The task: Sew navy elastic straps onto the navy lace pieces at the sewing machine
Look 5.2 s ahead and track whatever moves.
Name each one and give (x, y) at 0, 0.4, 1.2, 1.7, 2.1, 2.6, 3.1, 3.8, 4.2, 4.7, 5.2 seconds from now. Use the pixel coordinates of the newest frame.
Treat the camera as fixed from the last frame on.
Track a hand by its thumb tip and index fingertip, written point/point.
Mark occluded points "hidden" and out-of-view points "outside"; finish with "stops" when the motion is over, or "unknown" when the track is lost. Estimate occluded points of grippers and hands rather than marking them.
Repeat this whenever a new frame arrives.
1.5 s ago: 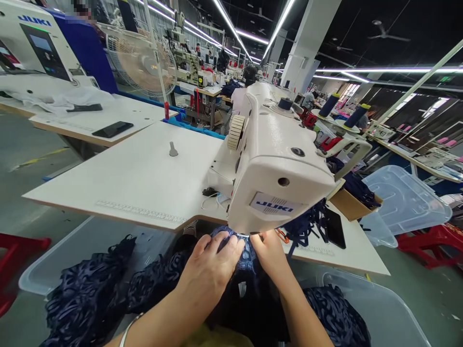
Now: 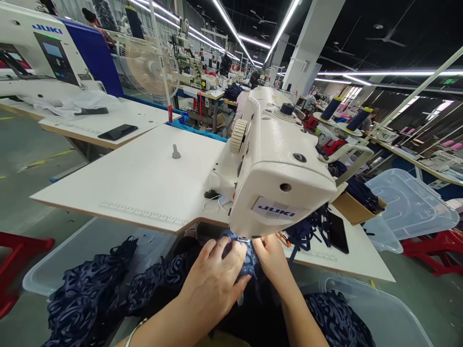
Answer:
navy lace garment piece: (246, 260) (245, 272) (250, 271) (252, 274) (251, 271) (235, 264) (241, 295) (240, 280) (231, 282) (234, 284) (234, 287)
navy elastic strap: hidden hidden hidden hidden hidden hidden (281, 218) (274, 231) (265, 236) (263, 237) (261, 238)
left hand: (250, 271)/(248, 249) (233, 267)/(251, 253) (236, 268)/(247, 251) (233, 267)/(243, 250) (230, 267)/(243, 249) (279, 329)/(286, 285) (242, 262)/(237, 266) (242, 268)/(250, 262) (233, 267)/(246, 260) (236, 265)/(249, 261) (238, 266)/(252, 260)
right hand: (255, 235)/(256, 241) (254, 239)/(256, 241) (256, 236)/(253, 236) (255, 237)/(256, 244) (267, 270)/(266, 268) (274, 323)/(273, 329) (287, 201)/(286, 211) (260, 237)/(260, 240) (251, 245)/(251, 239) stops

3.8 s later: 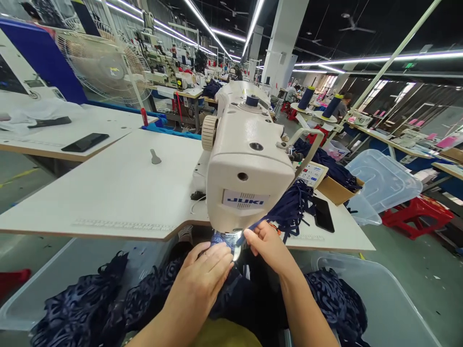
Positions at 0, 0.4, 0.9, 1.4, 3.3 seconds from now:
navy elastic strap: (259, 223) (252, 229) (250, 230) (248, 231) hidden
left hand: (229, 263)/(237, 256) (221, 264)/(233, 255) (224, 262)/(237, 256) (225, 262)/(240, 254) (232, 261)/(234, 243)
right hand: (246, 231)/(247, 234) (238, 240)/(238, 234) (239, 240)/(239, 235) (239, 237)/(240, 236) (231, 219)/(224, 207)

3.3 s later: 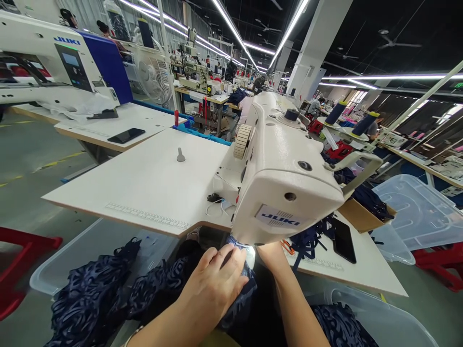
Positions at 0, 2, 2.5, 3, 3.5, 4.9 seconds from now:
navy lace garment piece: (242, 294) (247, 295) (248, 298) (233, 292) (244, 285) (252, 273)
left hand: (247, 274)/(249, 255) (250, 271)/(255, 254) (251, 276)/(260, 262) (232, 271)/(228, 277) (239, 275)/(252, 260) (264, 304)/(251, 257)
right hand: (248, 228)/(242, 214) (252, 230)/(246, 216) (260, 274)/(255, 283) (245, 258)/(238, 258) (258, 251)/(257, 251) (291, 267)/(296, 280)

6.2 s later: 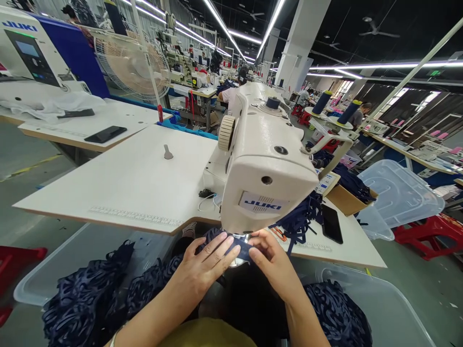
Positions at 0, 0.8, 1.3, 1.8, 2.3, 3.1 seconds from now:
right hand: (250, 252)/(249, 236) (249, 241)/(237, 233) (249, 246)/(238, 237) (248, 244)/(237, 241) (249, 236)/(245, 247) (249, 236)/(248, 248)

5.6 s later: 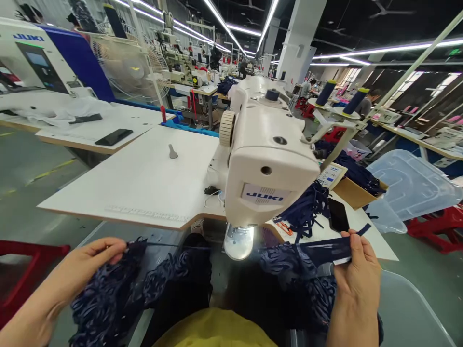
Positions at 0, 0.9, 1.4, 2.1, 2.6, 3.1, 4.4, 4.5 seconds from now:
navy lace garment piece: (289, 262) (293, 293) (299, 296) (301, 293) (304, 294) (300, 295) stops
navy elastic strap: (177, 246) (235, 268) (240, 266) (248, 264) (241, 275) (240, 272) (238, 280) (237, 280)
left hand: (128, 240)/(122, 246) (227, 269)/(234, 261) (225, 277)/(237, 265) (242, 277)/(241, 266) (235, 275)/(238, 284) (240, 280)/(245, 271) (245, 280)/(243, 287) (245, 280)/(242, 287)
right hand: (353, 235)/(354, 239) (244, 267)/(238, 260) (244, 263)/(242, 275) (261, 256)/(253, 256) (247, 284)/(242, 279) (245, 271)/(237, 276) (253, 270)/(246, 269) (250, 272)/(246, 270)

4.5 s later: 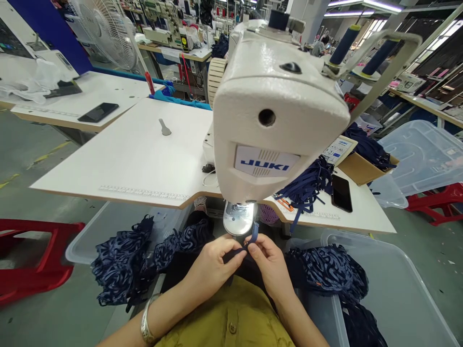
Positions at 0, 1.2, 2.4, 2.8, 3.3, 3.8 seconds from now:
navy lace garment piece: (300, 268) (302, 264) (222, 215) stops
navy elastic strap: (236, 253) (249, 253) (243, 212) stops
left hand: (244, 253)/(241, 258) (242, 259)/(245, 256) (241, 231)/(247, 217) (242, 230)/(246, 215) stops
right hand: (249, 246)/(245, 244) (252, 252)/(252, 256) (251, 200)/(250, 202) (251, 198)/(239, 190) (249, 197)/(239, 189) (249, 197)/(237, 194)

